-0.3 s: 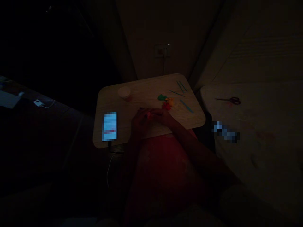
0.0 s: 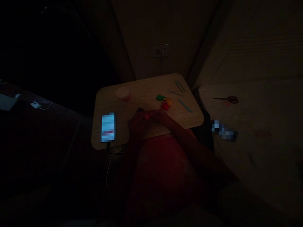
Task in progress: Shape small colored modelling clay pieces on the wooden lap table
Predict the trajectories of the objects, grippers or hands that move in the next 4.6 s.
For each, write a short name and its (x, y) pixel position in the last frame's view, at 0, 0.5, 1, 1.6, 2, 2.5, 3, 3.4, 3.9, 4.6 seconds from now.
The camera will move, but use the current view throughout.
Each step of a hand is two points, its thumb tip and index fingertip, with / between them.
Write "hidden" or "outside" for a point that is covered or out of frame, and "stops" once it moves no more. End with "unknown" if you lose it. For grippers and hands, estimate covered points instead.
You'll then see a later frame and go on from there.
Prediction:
right hand: (148, 115)/(145, 120) (145, 117)/(144, 120) (146, 116)/(146, 120) (146, 114)/(145, 120) (144, 116)/(143, 119) (145, 113)/(143, 117) (146, 115)/(143, 119) (144, 118)/(143, 120) (147, 115)/(146, 118) (144, 120)/(143, 119)

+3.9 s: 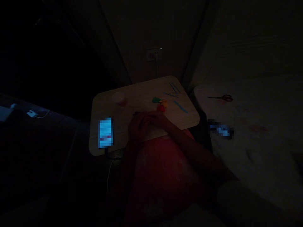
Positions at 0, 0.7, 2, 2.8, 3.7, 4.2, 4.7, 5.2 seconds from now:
small pink clay piece: (144, 120) (144, 122) (144, 120) (145, 120) (146, 110) stops
dark purple clay piece: (137, 113) (137, 113) (137, 113) (137, 113) (137, 113) (136, 116) (143, 116) (142, 116)
left hand: (148, 121)/(147, 113) (145, 121)/(145, 118) (143, 120)/(146, 118) (147, 121)/(147, 114) (140, 117)/(138, 111) (134, 115)/(136, 115) (138, 116)/(139, 117) (145, 119)/(142, 115)
right hand: (143, 118)/(143, 121) (142, 123)/(140, 122) (142, 120)/(140, 123) (145, 115)/(145, 123) (144, 109)/(142, 110) (145, 111)/(139, 105) (140, 118)/(137, 116) (142, 116)/(141, 112)

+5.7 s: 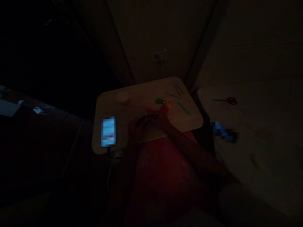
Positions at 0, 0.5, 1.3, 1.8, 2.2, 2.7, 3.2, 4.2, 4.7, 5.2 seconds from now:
left hand: (147, 119)/(146, 122) (143, 117)/(143, 122) (145, 118)/(145, 123) (145, 117)/(144, 117) (144, 117)/(144, 117) (142, 118)/(143, 119) (144, 118)/(143, 117) (151, 123)/(147, 114) stops
right hand: (144, 118)/(146, 119) (142, 123)/(145, 121) (145, 120)/(147, 124) (145, 118)/(144, 113) (145, 119)/(141, 110) (143, 121)/(143, 118) (146, 118)/(147, 118) (144, 120)/(144, 118) (144, 119)/(145, 119) (145, 118)/(146, 120)

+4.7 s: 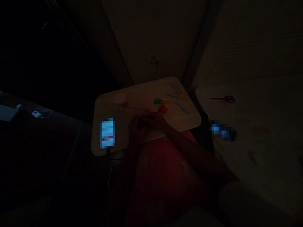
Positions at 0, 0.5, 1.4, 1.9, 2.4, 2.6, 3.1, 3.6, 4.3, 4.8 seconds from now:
dark purple clay piece: (143, 121) (143, 121) (146, 119) (147, 117) (147, 118) (146, 117) (126, 107) (123, 102) (121, 97) (117, 94)
left hand: (148, 123)/(145, 116) (148, 123)/(146, 116) (146, 121)/(146, 122) (145, 119)/(145, 120) (142, 119)/(145, 122) (141, 117)/(143, 122) (124, 107)/(120, 106) unknown
right hand: (142, 119)/(143, 119) (143, 119)/(145, 121) (143, 117)/(147, 121) (144, 118)/(145, 116) (145, 118)/(147, 118) (146, 115)/(145, 116) (148, 112)/(145, 112) (145, 119)/(143, 119) stops

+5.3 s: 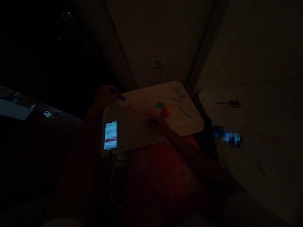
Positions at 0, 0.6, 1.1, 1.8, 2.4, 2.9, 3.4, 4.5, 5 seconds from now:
dark purple clay piece: (119, 96) (143, 116) (147, 118) (146, 118) (147, 119) (146, 120) stops
left hand: (118, 95)/(118, 93) (144, 114)/(144, 114) (148, 119)/(148, 119) (147, 118)/(148, 119) (147, 119)/(148, 118) (153, 122)/(151, 118) (149, 121)/(149, 120) (152, 123)/(149, 119) (148, 121)/(147, 120)
right hand: (147, 122)/(145, 124) (151, 116)/(148, 114) (148, 120)/(152, 120) (148, 118)/(152, 119) (149, 121)/(152, 120) (148, 120)/(150, 116) (149, 120)/(149, 118) stops

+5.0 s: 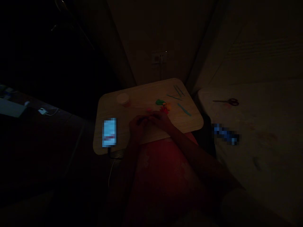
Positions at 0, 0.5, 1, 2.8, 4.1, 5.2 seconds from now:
dark purple clay piece: (144, 119) (146, 118) (150, 113) (152, 116) (147, 118) (140, 118)
left hand: (148, 119)/(146, 118) (147, 117)/(147, 116) (143, 119)/(141, 112) unknown
right hand: (148, 118)/(147, 117) (146, 119)/(147, 116) (153, 111)/(151, 113) (149, 116)/(147, 113) (149, 117)/(151, 117) (146, 118)/(145, 119)

